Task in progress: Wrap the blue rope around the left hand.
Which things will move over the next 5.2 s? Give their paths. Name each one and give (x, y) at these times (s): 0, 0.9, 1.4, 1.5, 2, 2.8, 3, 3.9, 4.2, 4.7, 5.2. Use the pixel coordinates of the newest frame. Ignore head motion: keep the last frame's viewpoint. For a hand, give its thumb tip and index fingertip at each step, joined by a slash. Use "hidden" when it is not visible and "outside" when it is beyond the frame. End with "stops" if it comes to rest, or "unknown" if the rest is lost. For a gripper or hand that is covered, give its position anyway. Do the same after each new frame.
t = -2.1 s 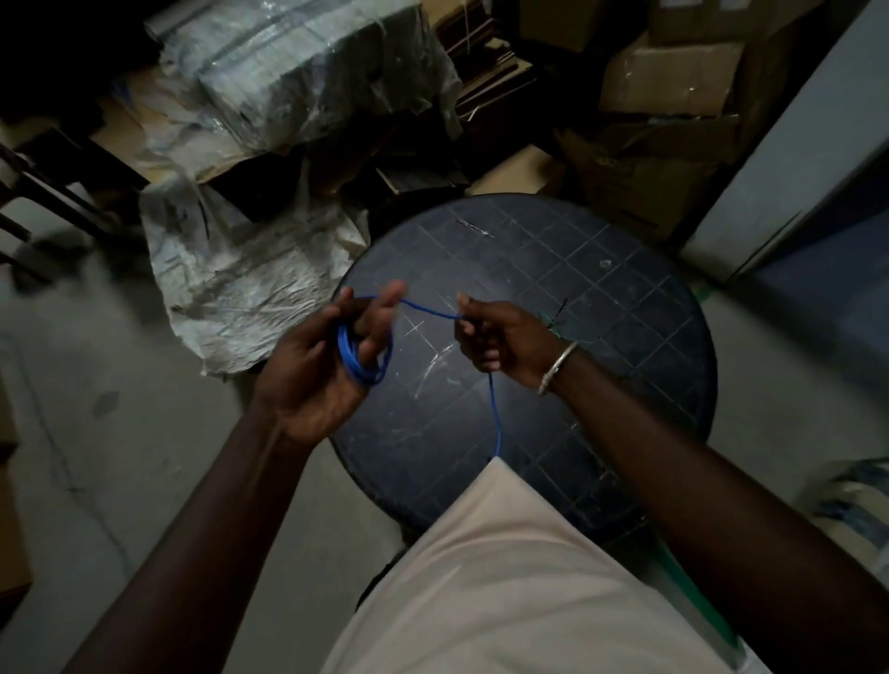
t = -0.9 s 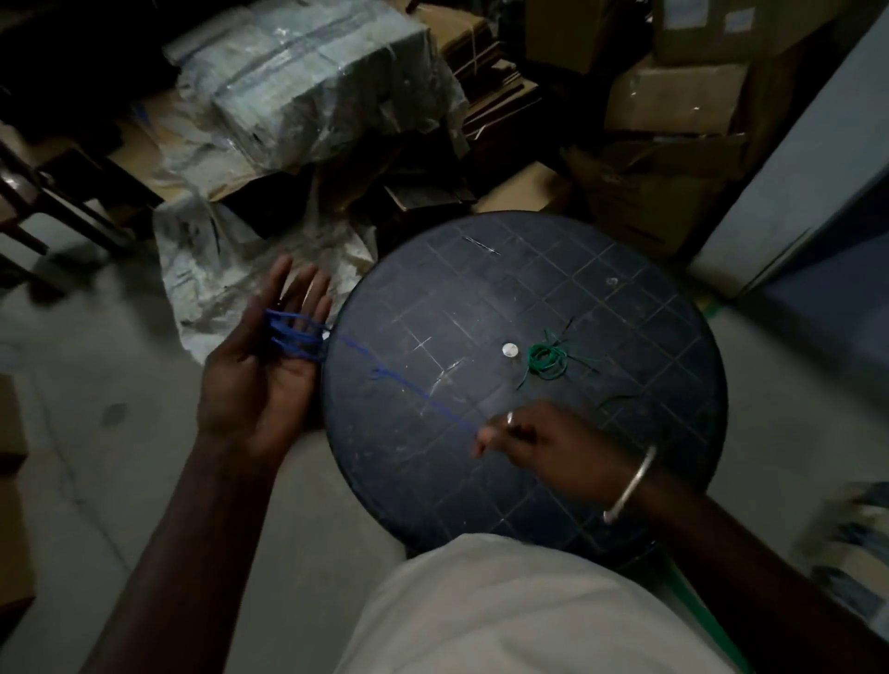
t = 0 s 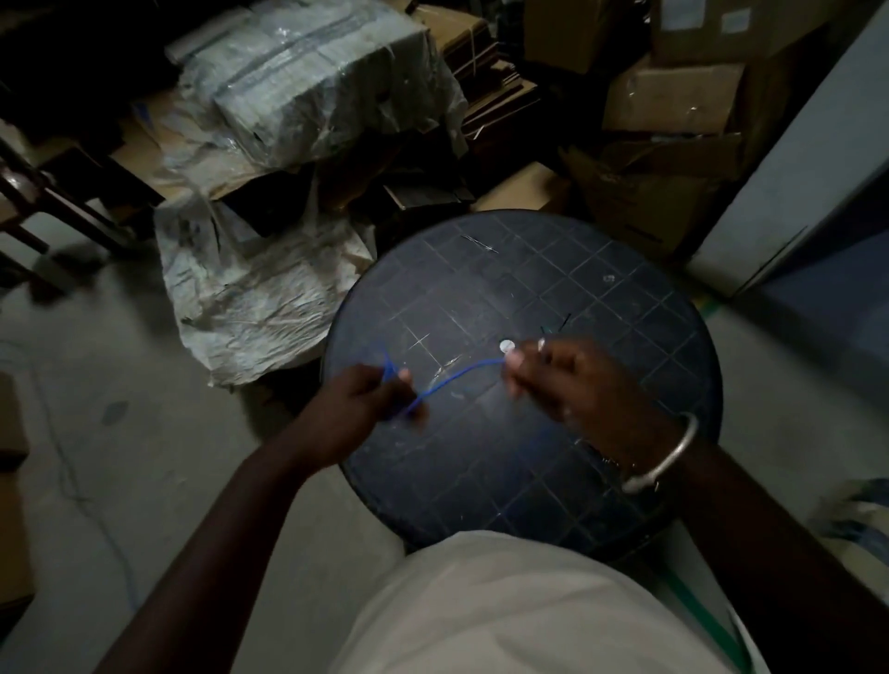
blue rope: (397, 386) (420, 428) (433, 382) (442, 393) (454, 421) (420, 414) (436, 464) (444, 454) (446, 451) (431, 419) (433, 431)
left hand: (409, 367)/(426, 399) (408, 378)/(413, 452) (465, 390)/(470, 358) (476, 401)/(478, 413) (441, 379)/(443, 417) (446, 428)/(457, 418) (431, 420)/(452, 484) (428, 415)/(444, 486) (440, 419)/(439, 465) (413, 393)/(453, 393) (433, 409)/(457, 435)
right hand: (510, 353)/(513, 396) (505, 341)/(507, 368) (472, 451)/(475, 456) (476, 454)/(501, 464) (486, 386)/(490, 405) (468, 467)/(475, 471) (501, 430)/(495, 440) (499, 424)/(494, 423) (496, 420)/(503, 422) (485, 457)/(479, 446) (470, 440)/(468, 429)

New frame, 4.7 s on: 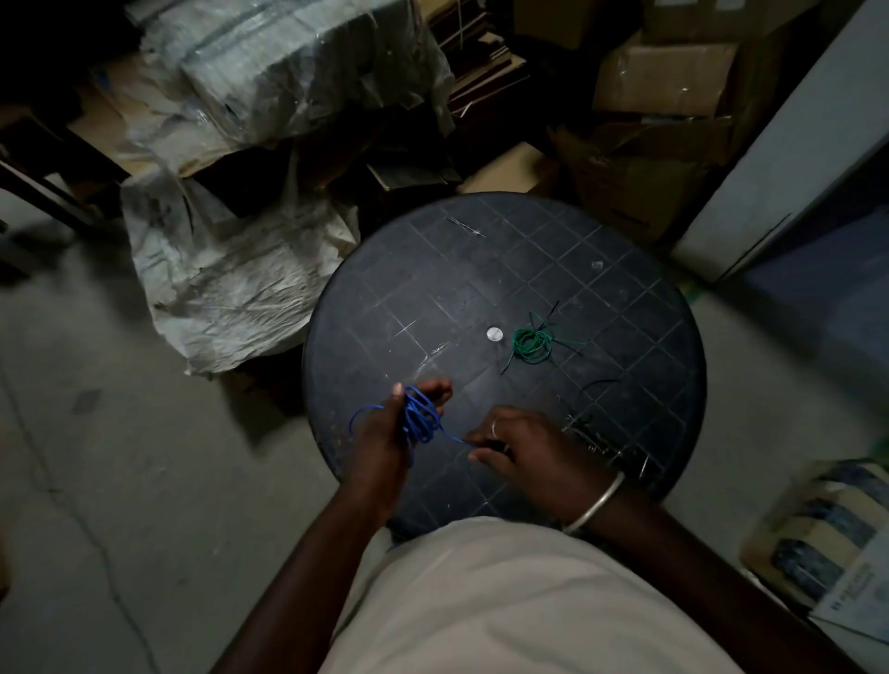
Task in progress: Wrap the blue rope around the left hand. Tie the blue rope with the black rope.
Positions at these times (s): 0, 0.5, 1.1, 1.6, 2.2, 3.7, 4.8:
blue rope: (418, 414) (420, 427) (431, 447) (497, 470) (534, 457) (425, 400) (408, 346)
short black rope: (599, 382) (599, 382) (599, 382) (599, 380) hidden (492, 369) (464, 373)
left hand: (400, 388)/(441, 387) (420, 404)/(445, 431) (428, 396)/(418, 441) (495, 420)/(504, 476) (521, 397)/(523, 466) (413, 364)/(401, 398) (390, 314)/(401, 348)
right hand: (473, 453)/(468, 442) (459, 438)/(456, 426) (512, 399)/(522, 393) (569, 404)/(582, 406) (558, 399)/(560, 389) (509, 368)/(493, 375) (478, 384)/(479, 378)

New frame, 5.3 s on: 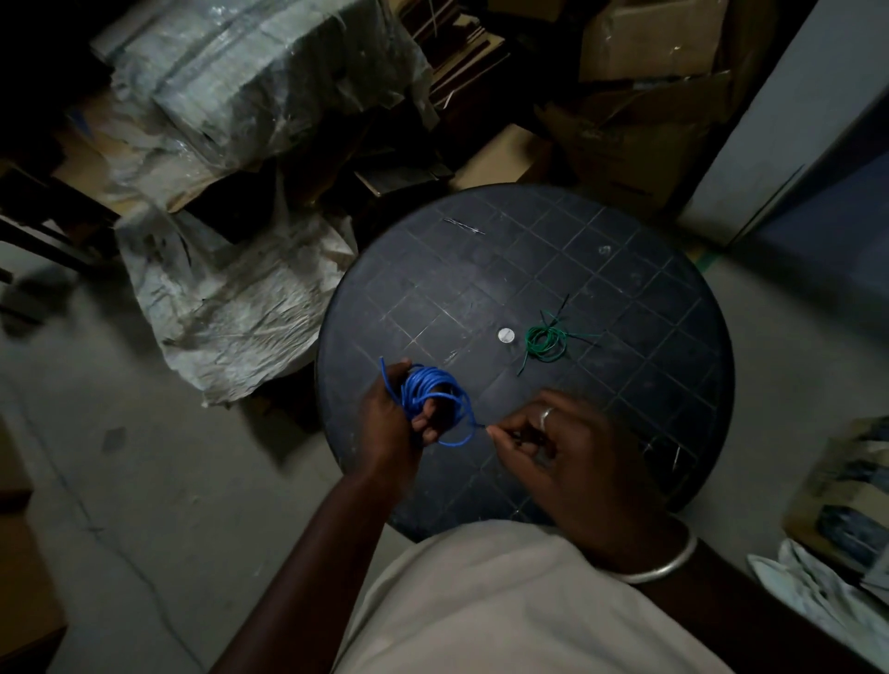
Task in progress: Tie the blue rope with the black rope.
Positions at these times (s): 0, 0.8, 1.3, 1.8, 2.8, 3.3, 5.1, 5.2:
blue rope: (432, 395) (412, 408) (396, 400) (405, 388) (422, 389) (413, 391) hidden (445, 400)
short black rope: (489, 428) (466, 440) (451, 432) (450, 420) (444, 394) (472, 421) (507, 426) (510, 426)
left hand: (408, 367)/(424, 402) (384, 378)/(428, 395) (351, 363)/(409, 407) (364, 353)/(427, 396) (401, 361)/(445, 404) (381, 356)/(430, 393) unknown
right hand: (497, 433)/(509, 439) (464, 445)/(485, 453) (449, 434)/(470, 442) (449, 428)/(466, 433) (453, 402)/(482, 382) (497, 438)/(492, 429) (474, 444)/(499, 337) (478, 444)/(491, 345)

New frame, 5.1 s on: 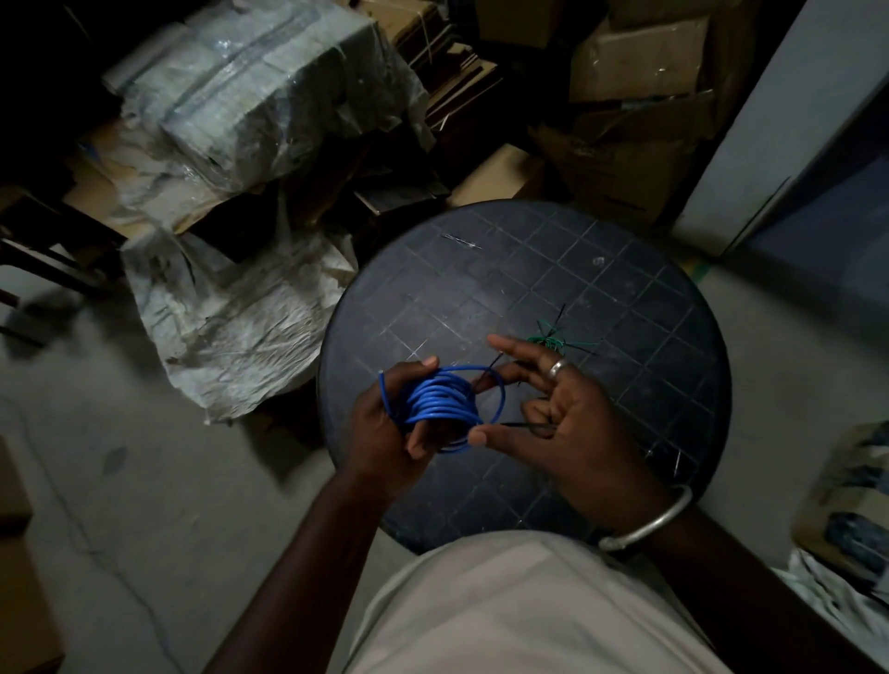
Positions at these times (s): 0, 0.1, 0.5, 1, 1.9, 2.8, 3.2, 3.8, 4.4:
blue rope: hidden (443, 400) (454, 394) (448, 390) (427, 382) (425, 378) (424, 379) (433, 385) (430, 392)
short black rope: (503, 424) (506, 424) (504, 415) (493, 403) (461, 435) (479, 431) (466, 431) (480, 418) (461, 441)
right hand: (472, 442)/(493, 339) (475, 442)/(486, 347) (483, 434)/(486, 358) (483, 411)/(508, 361) (466, 442)/(482, 445) (471, 434)/(489, 436) (458, 434)/(473, 437) (468, 414)/(480, 421) (448, 444)/(463, 446)

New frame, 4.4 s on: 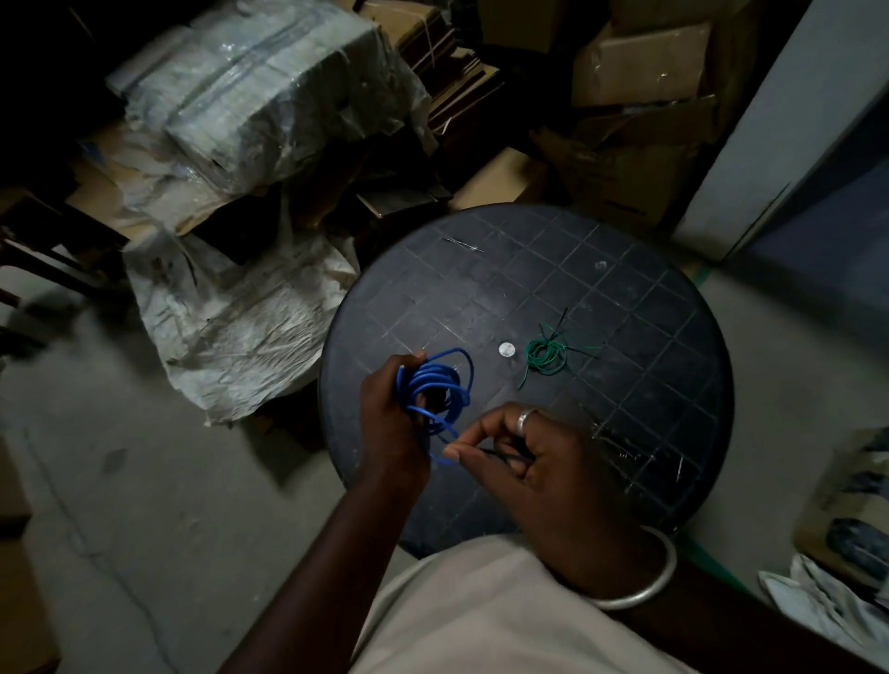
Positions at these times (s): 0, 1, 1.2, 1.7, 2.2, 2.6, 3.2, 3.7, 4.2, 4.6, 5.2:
blue rope: (435, 396) (436, 391) (447, 399) (452, 407) (434, 400) (427, 398) (444, 408) (446, 405) (457, 410) (464, 418) (476, 420)
short black rope: (467, 446) (475, 434) (470, 424) (490, 428) (489, 424) (483, 416) (472, 434) (489, 428) (500, 418) (506, 421) (518, 426)
left hand: (409, 361)/(427, 361) (400, 341)/(441, 374) (422, 363)/(433, 364) (435, 385)/(441, 378) (410, 378)/(417, 371) (406, 371)/(422, 376) (439, 398)/(432, 371) (439, 382)/(441, 380) (441, 373)/(454, 383) (451, 371)/(462, 383) (458, 364)/(489, 370)
right hand: (454, 449)/(468, 451) (463, 426)/(480, 428) (469, 426)/(488, 429) (469, 428)/(509, 349) (459, 430)/(495, 384) (469, 419)/(471, 411) (471, 427)/(495, 428) (472, 419)/(495, 376) (486, 408)/(508, 402) (489, 406)/(510, 403) (498, 407)/(525, 411)

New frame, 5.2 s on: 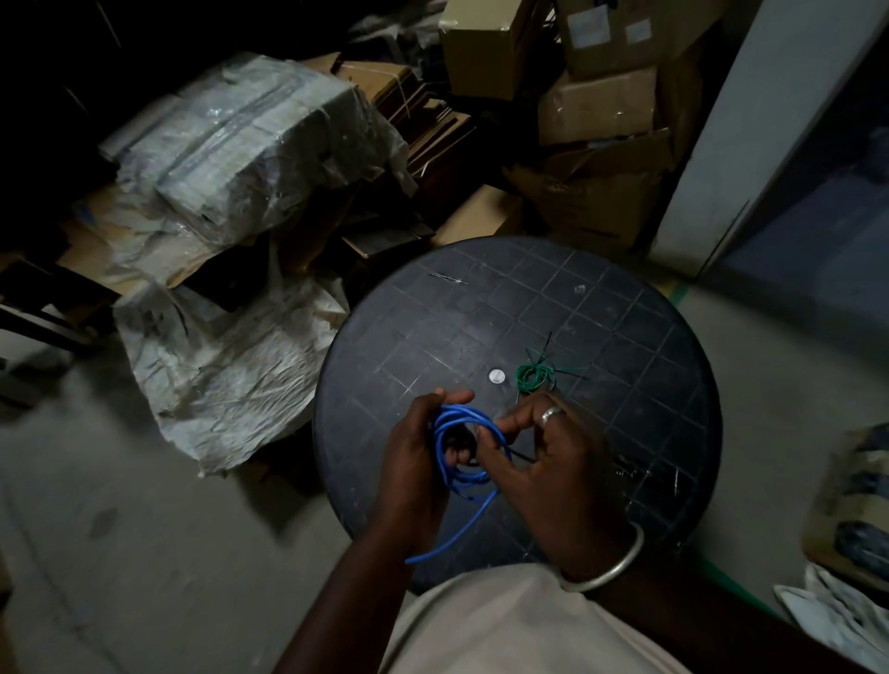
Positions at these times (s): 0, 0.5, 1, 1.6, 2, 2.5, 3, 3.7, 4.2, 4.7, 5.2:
blue rope: (465, 445) (451, 459) (463, 512) (479, 530) (487, 544) (492, 541) (490, 537) (485, 528) (484, 535) (469, 529) (462, 523)
short black rope: (506, 447) (479, 441) (501, 494) (513, 510) (514, 528) (523, 522) (519, 520) (496, 475) (498, 483) (496, 479) (490, 466)
left hand: (445, 392)/(475, 396) (441, 398)/(466, 401) (462, 445)/(483, 452) (479, 464)/(497, 457) (491, 475)/(507, 488) (503, 474)/(484, 518) (494, 473)/(474, 516) (487, 450)/(493, 484) (498, 454)/(521, 460) (479, 455)/(491, 455) (482, 453)/(489, 454)
right hand: (486, 430)/(511, 432) (469, 453)/(507, 434) (529, 441)/(527, 423) (542, 444)/(529, 429) (514, 452)/(511, 445) (503, 457)/(500, 452) (495, 460)/(498, 457) (505, 465)/(500, 441) (497, 444)/(493, 441) (496, 436)/(496, 431) (506, 406)/(501, 405)

